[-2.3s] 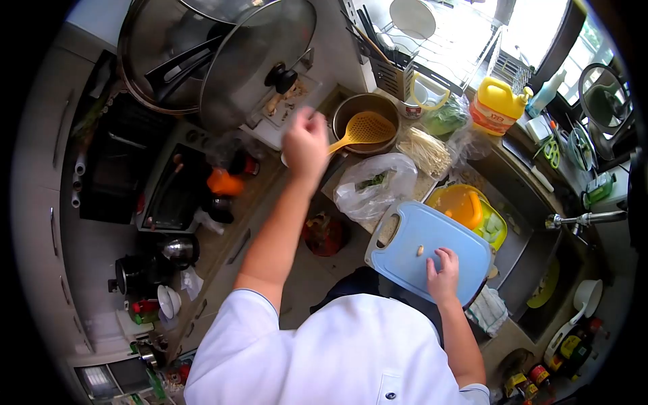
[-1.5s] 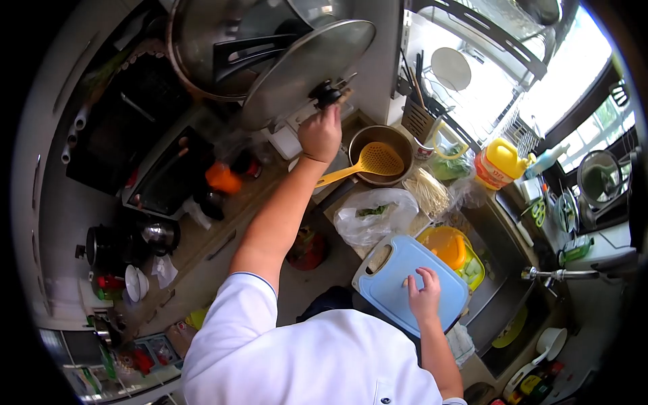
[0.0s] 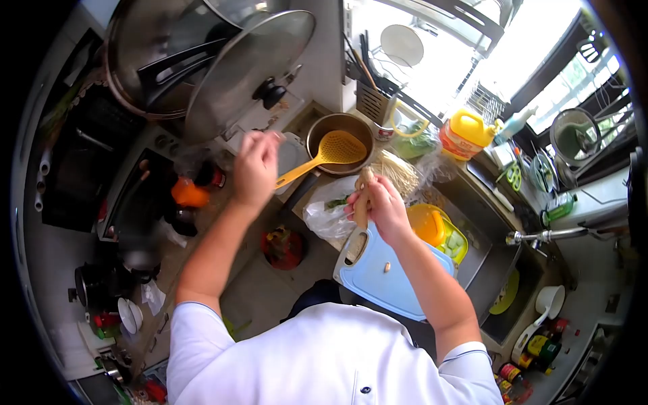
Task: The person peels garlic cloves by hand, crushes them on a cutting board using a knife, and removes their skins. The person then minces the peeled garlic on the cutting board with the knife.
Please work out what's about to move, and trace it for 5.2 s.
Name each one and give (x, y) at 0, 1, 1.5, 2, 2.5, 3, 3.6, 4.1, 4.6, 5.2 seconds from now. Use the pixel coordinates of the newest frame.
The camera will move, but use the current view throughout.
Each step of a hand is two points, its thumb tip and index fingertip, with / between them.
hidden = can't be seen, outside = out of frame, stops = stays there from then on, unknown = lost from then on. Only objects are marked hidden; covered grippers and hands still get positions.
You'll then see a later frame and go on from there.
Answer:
knobby ginger root: (362, 198) (268, 121) stops
left hand: (285, 155)/(290, 154) (318, 224)/(319, 216) (392, 254)/(394, 250) (477, 270)/(477, 268) (473, 270)/(475, 270) (330, 259)/(333, 254) (277, 249)/(275, 252) (346, 256)/(345, 247) (288, 109)/(285, 110) (290, 99)/(286, 104)
right hand: (371, 177)/(359, 175) (287, 160)/(295, 146) (396, 255)/(393, 249) (474, 296)/(477, 289) (467, 305)/(469, 299) (451, 293)/(452, 288) (431, 264)/(433, 261) (381, 258)/(380, 249) (395, 267)/(393, 261) (398, 267)/(396, 260)

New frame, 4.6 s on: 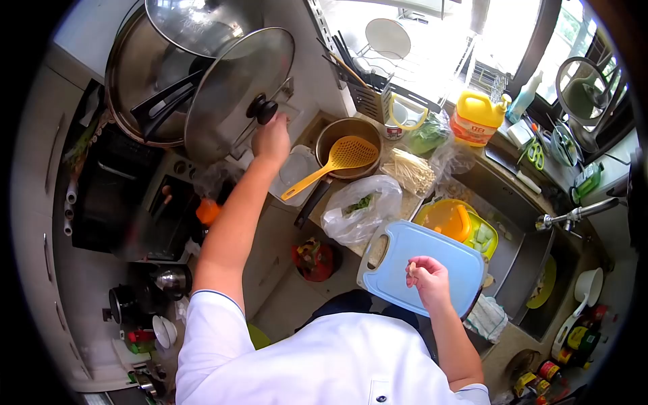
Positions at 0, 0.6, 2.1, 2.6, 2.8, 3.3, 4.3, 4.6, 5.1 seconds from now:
left hand: (284, 123)/(283, 125) (286, 114)/(286, 119) (273, 163)/(258, 156) (262, 159)/(251, 153) (262, 160)/(251, 154) (257, 168)/(243, 162) (434, 268)/(435, 247) (488, 202)/(483, 201) (518, 190)/(525, 184)
right hand: (413, 268)/(411, 261) (416, 268)/(414, 260) (300, 150)/(299, 142) (275, 122)/(279, 113) (278, 120)/(286, 110) (313, 141)/(317, 142) (485, 334)/(490, 333) (480, 324)/(483, 319) (468, 345)/(472, 344)

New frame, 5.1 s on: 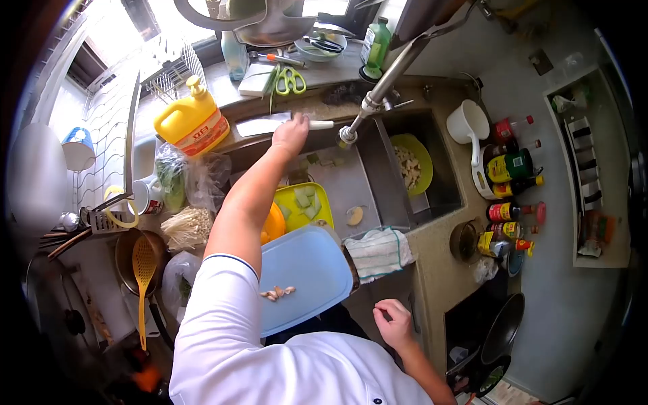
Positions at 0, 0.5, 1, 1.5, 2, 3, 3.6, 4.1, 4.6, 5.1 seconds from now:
cleaver with white handle: (273, 125) (328, 257) (334, 287) (304, 310) (311, 306) (324, 305) (322, 304) (317, 305) stops
tan garlic clove: hidden hidden hidden hidden hidden hidden hidden (279, 339) (312, 319) (312, 319)
left hand: (298, 130)/(303, 116) (349, 290)/(362, 273) (276, 304)/(273, 294) (318, 268)/(306, 246) (315, 258)/(308, 240) (296, 271)/(286, 258) (321, 263)/(309, 241) (263, 310)/(260, 301) (291, 290)/(289, 286) (306, 262)/(293, 242)
right hand: (377, 310)/(379, 306) (353, 289)/(362, 255) (344, 309)/(350, 307) (308, 325)/(319, 330) (313, 321)/(322, 326) (323, 320)/(332, 327) (319, 318)/(326, 325) (322, 321)/(331, 324) (319, 323)/(326, 330) unknown

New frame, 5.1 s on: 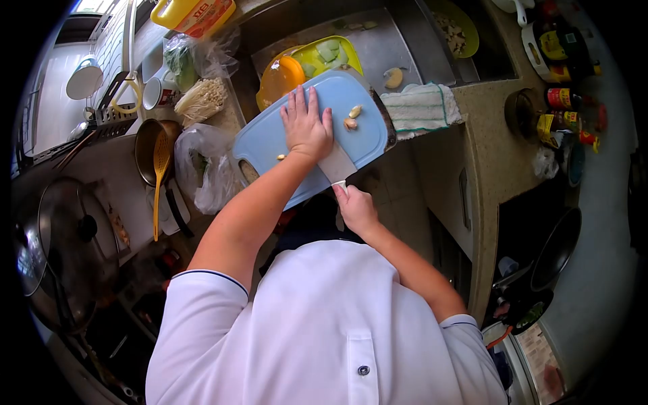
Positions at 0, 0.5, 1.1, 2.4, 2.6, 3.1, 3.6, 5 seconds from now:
cleaver with white handle: (333, 158) (329, 160) (318, 163) (307, 173) (313, 174) (318, 162) (381, 121) (331, 107)
small garlic clove: hidden (278, 183) (278, 183) (278, 183) (278, 183) (278, 183) (257, 189) (280, 157)
left hand: (328, 111)/(311, 89) (262, 137)/(258, 136) (287, 125)/(271, 113) (272, 136)/(259, 123) (304, 126)/(283, 106) (282, 123)/(266, 109) (295, 163)/(291, 159) (306, 147)/(305, 139)

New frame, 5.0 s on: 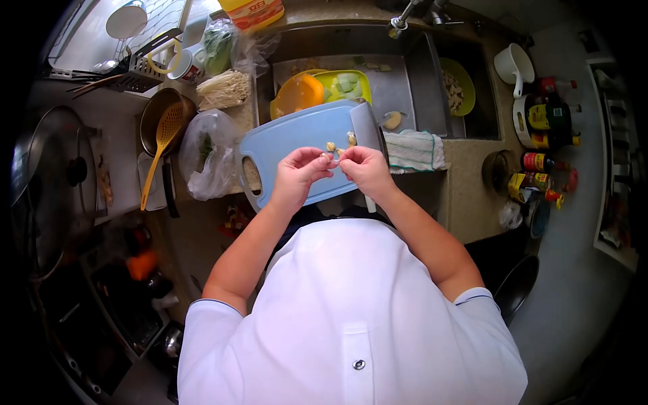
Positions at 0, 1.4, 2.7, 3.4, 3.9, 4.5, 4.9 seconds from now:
small garlic clove: (330, 156) (322, 156) (326, 158) (324, 153) (319, 147) (317, 150) (309, 157)
left hand: (323, 159)/(323, 152) (314, 163)/(314, 152) (323, 165)/(318, 143) (320, 160)/(316, 138) (308, 146)/(307, 133) (304, 143)/(316, 144) (304, 151)/(312, 152)
right hand: (340, 162)/(339, 163) (329, 155)/(328, 154) (328, 157)/(326, 156) (327, 151)/(325, 154) (319, 147)/(318, 153) (323, 153)/(321, 154) (351, 136)/(351, 140)

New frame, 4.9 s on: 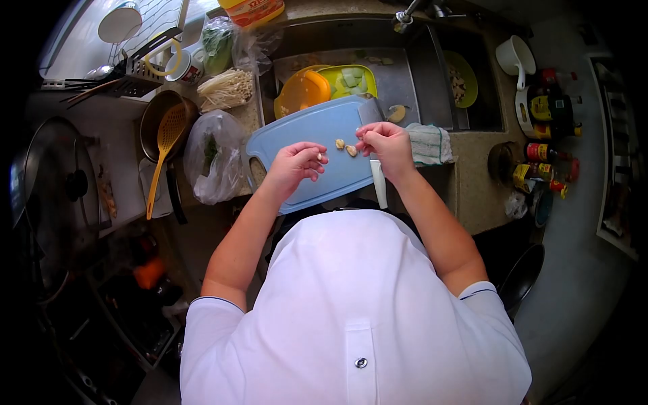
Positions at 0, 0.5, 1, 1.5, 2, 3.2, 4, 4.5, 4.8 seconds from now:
tan garlic clove: (351, 150) (351, 150) (351, 150) (351, 150) (351, 150) (351, 150) (351, 150) (357, 136) (372, 117)
yellowish garlic clove: (340, 144) (340, 144) (341, 139) (344, 139) (340, 138) (339, 141) (342, 150) (345, 156) (345, 156)
left hand: (316, 150)/(324, 151) (305, 162)/(302, 152) (340, 142)/(342, 140) (342, 143)/(344, 140) (332, 133)/(346, 134) (340, 144)/(339, 137) (345, 150)/(346, 143) (356, 139)/(355, 136) (368, 121)/(368, 116)
right hand: (364, 133)/(364, 137) (345, 147)/(349, 145) (344, 142)/(343, 142) (346, 142)/(344, 142) (348, 140)/(346, 142) (344, 141)/(341, 144) (389, 124)/(388, 125) (407, 100)/(407, 95) (380, 121)/(377, 118)

